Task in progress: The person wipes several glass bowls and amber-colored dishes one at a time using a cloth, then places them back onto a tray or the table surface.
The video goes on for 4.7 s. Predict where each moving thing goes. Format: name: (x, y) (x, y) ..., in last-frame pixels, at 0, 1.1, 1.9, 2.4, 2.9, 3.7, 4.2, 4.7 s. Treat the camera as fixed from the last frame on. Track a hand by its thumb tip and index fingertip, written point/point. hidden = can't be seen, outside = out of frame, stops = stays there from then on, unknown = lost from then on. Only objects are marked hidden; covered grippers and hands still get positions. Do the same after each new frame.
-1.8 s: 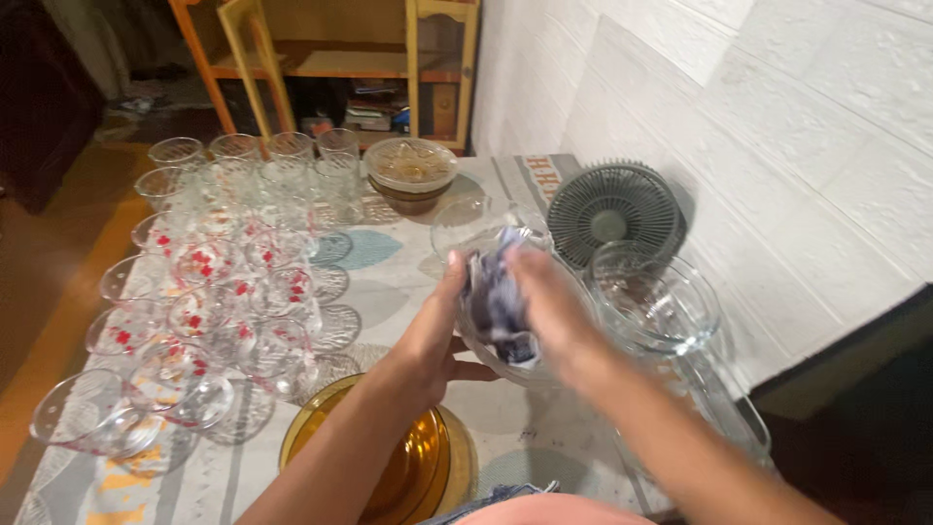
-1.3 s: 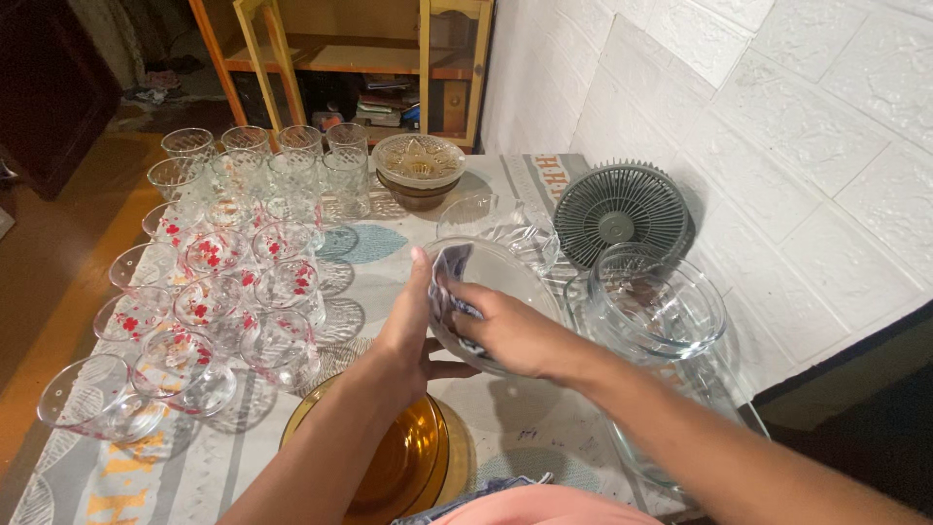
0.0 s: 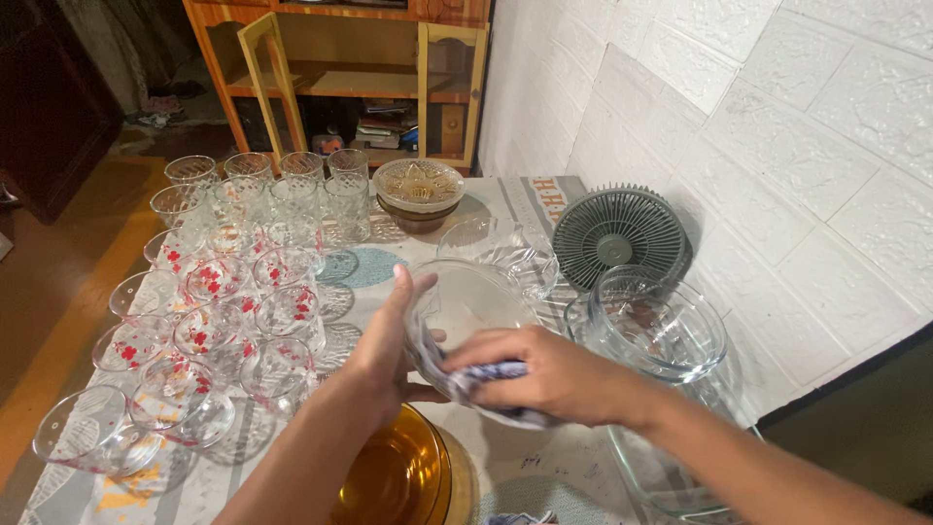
clear frosted glass bowl: (472, 332) (490, 311) (468, 316) (536, 344) (522, 336) (503, 340) (503, 328) (516, 335)
blue and white cloth: (484, 382) (490, 299) (497, 346) (484, 257) (482, 304) (492, 348) (484, 300) (471, 295)
left hand: (400, 264)/(432, 279) (410, 245)/(449, 283) (412, 269)/(448, 278) (455, 275)/(506, 287) (458, 261)/(517, 303) (452, 265)/(480, 279) (459, 255)/(515, 298) (439, 255)/(505, 288)
right hand: (473, 391)/(444, 370) (476, 329)/(456, 283) (482, 386)/(477, 369) (477, 286)/(479, 266) (460, 281)/(463, 255) (532, 368)/(509, 364) (478, 264)/(469, 255) (443, 317)/(436, 278)

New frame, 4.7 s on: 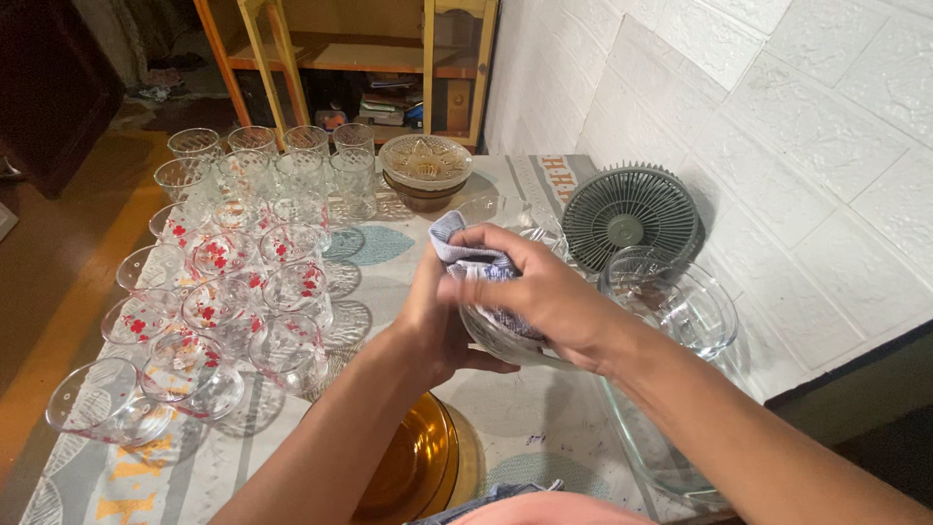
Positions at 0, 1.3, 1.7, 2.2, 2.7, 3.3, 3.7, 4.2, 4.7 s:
clear frosted glass bowl: (522, 312) (516, 293) (503, 301) (495, 285) (495, 262) (520, 269) (508, 285) (492, 253) (502, 249)
blue and white cloth: (478, 270) (501, 240) (524, 271) (522, 255) (560, 278) (512, 225) (504, 238) (519, 211) (539, 220)
left hand: (445, 230)/(512, 266) (469, 242)/(493, 239) (457, 227)/(482, 255) (457, 203)/(481, 235) (438, 209)/(459, 219) (435, 246)/(481, 221) (441, 221)/(475, 234) (415, 252)/(442, 234) (422, 267)/(450, 248)
right hand: (449, 290)/(442, 252) (483, 259)/(472, 239) (512, 226)/(500, 214) (529, 203)/(512, 192) (574, 207)/(547, 202) (463, 271)/(444, 237) (485, 195)/(467, 192) (493, 250)/(493, 203) (541, 260)/(524, 219)

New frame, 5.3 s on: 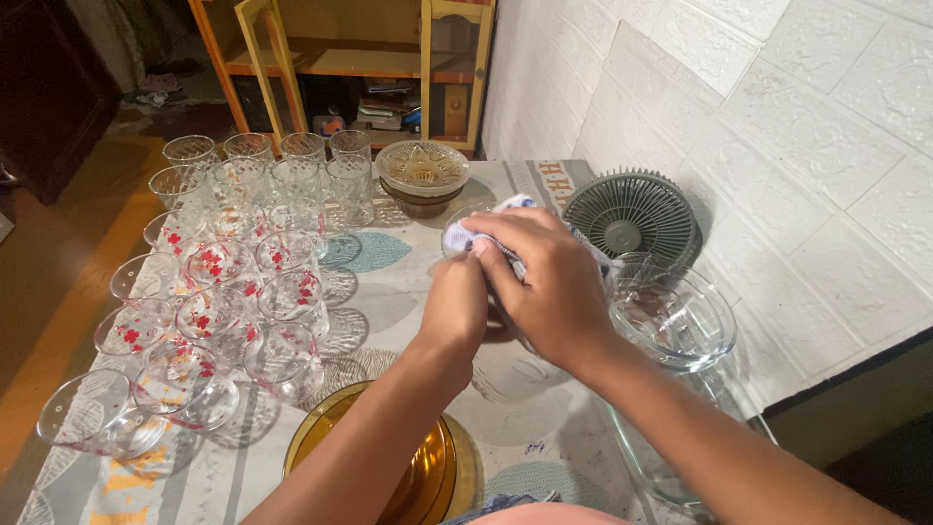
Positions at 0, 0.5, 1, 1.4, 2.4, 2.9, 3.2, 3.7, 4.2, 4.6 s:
clear frosted glass bowl: (522, 299) (509, 308) (510, 304) (521, 300) (500, 310) (496, 323) (491, 296) (499, 298) (517, 314) (515, 291)
blue and white cloth: (525, 233) (535, 282) (590, 290) (612, 302) (556, 291) (566, 304) (578, 305) (589, 326) (592, 293) (606, 321)
left hand: (482, 260)/(511, 274) (485, 225)/(511, 259) (474, 207)/(475, 251) (437, 231)/(449, 261) (529, 208)/(494, 225) (551, 241)/(526, 230) (524, 204)/(500, 217) (427, 218)/(441, 242) (522, 208)/(472, 207) (429, 218)/(442, 256)
right hand: (492, 238)/(480, 223) (501, 199)/(488, 217) (552, 207)/(536, 234) (576, 217)/(559, 244) (520, 256)/(506, 257) (535, 261)/(522, 259) (557, 242)/(533, 247) (572, 238)/(543, 253) (549, 240)/(523, 245) (586, 234)/(556, 251)

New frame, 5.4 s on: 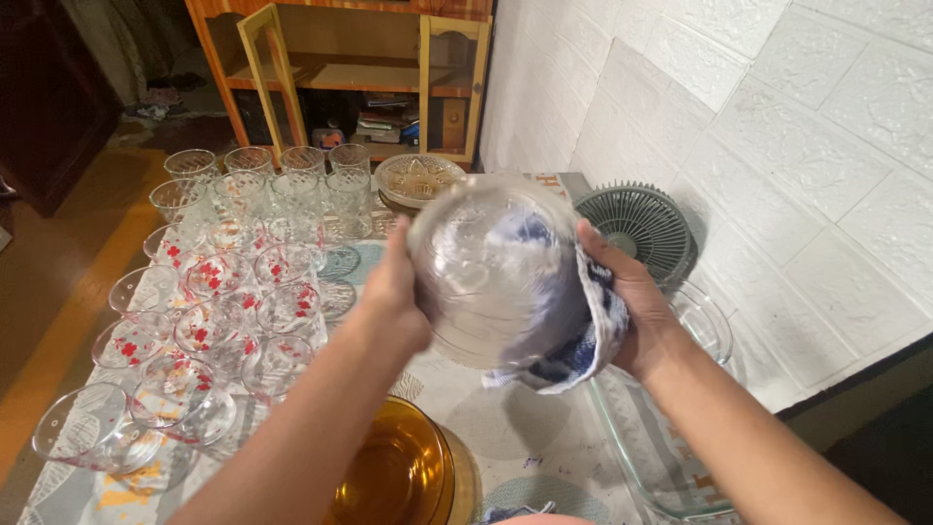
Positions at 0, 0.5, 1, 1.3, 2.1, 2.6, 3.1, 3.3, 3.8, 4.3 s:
clear frosted glass bowl: (496, 273) (499, 336) (493, 278) (501, 291) (534, 340) (517, 307) (468, 284) (495, 298) (493, 315) (473, 296)
blue and white cloth: (583, 318) (573, 313) (554, 329) (554, 318) (533, 287) (510, 292) (502, 349) (476, 352) (507, 358) (473, 332)
left hand: (405, 223)/(443, 239) (525, 248)/(504, 264) (421, 223)/(459, 237) (434, 278)/(487, 288) (483, 295)/(495, 263) (474, 281)/(511, 275) (426, 259)/(454, 248) (435, 254)/(445, 231) (450, 262)/(483, 272) (419, 234)/(443, 254)
right hand: (582, 226)/(551, 252) (552, 261)/(530, 268) (561, 247)/(533, 281) (548, 255)/(536, 269) (559, 209)/(532, 237) (520, 266)/(488, 210) (498, 319)/(483, 309) (458, 305)/(461, 319) (458, 301)/(495, 334) (445, 360)/(459, 316)

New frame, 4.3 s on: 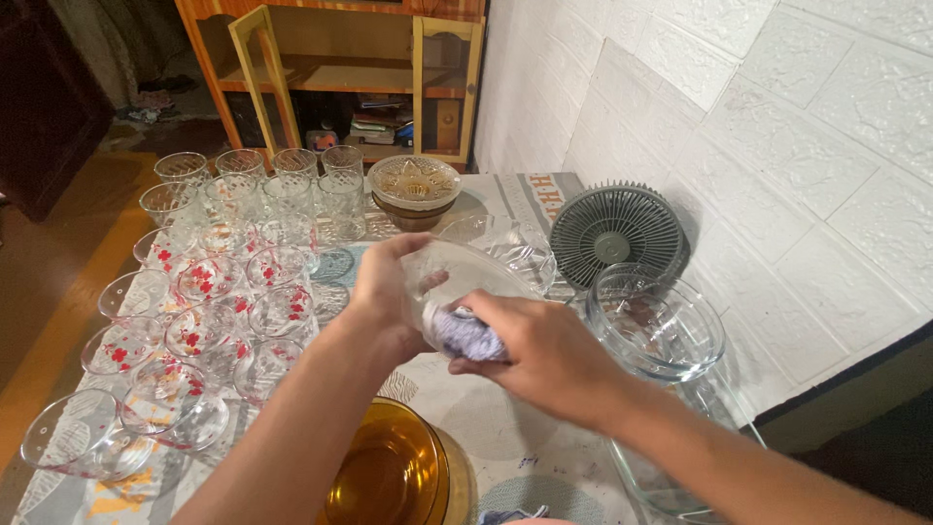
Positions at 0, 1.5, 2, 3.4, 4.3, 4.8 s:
clear frosted glass bowl: (469, 298) (566, 292) (626, 369) (657, 293) (657, 307) (662, 304)
blue and white cloth: (469, 334) (613, 332) (672, 378) (734, 372) (753, 384) (805, 421)
left hand: (414, 236)/(439, 256) (505, 305)/(537, 322) (577, 329)/(593, 364) (633, 298)/(600, 270) (624, 308)/(594, 276) (623, 313)/(609, 311)
right hand: (441, 363)/(455, 318) (614, 268)/(599, 289) (661, 378)/(674, 373) (728, 314)/(705, 329) (716, 329)/(706, 350) (727, 343)/(730, 387)

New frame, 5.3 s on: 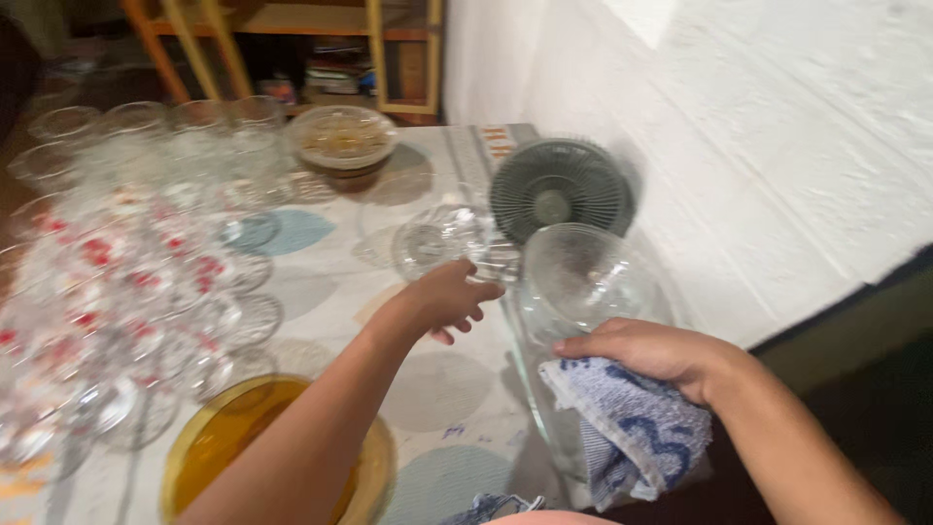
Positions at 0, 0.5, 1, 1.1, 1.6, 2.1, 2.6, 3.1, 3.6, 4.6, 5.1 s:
blue and white cloth: (630, 426) (396, 480) (370, 500) (371, 496) (499, 441) (518, 456) (458, 468) (428, 364) (367, 377) (359, 391) (353, 416)
small amber glass bowl: (274, 461) (248, 485) (224, 497) (213, 495) (367, 397) (394, 395) (332, 455) stops
wide amber glass plate: (271, 467) (271, 467) (271, 467) (271, 467) (271, 467) (271, 467) (260, 488) (213, 497) (229, 504) stops
left hand: (499, 291)/(470, 273) (197, 469)/(177, 440) outside/(158, 491) outside/(157, 488) (322, 420)/(327, 377) (369, 414)/(361, 382) (349, 515)/(348, 432) outside (336, 358)/(366, 363) (310, 374)/(357, 384) (312, 371)/(359, 371)
right hand: (555, 344)/(559, 381) (322, 426)/(338, 448) (315, 450)/(336, 471) (319, 445)/(336, 469) (460, 378)/(468, 399) (483, 394)/(492, 410) (392, 412)/(420, 432) (432, 320)/(424, 331) (361, 424)/(357, 375) (347, 382)/(348, 367) (356, 436)/(348, 412)

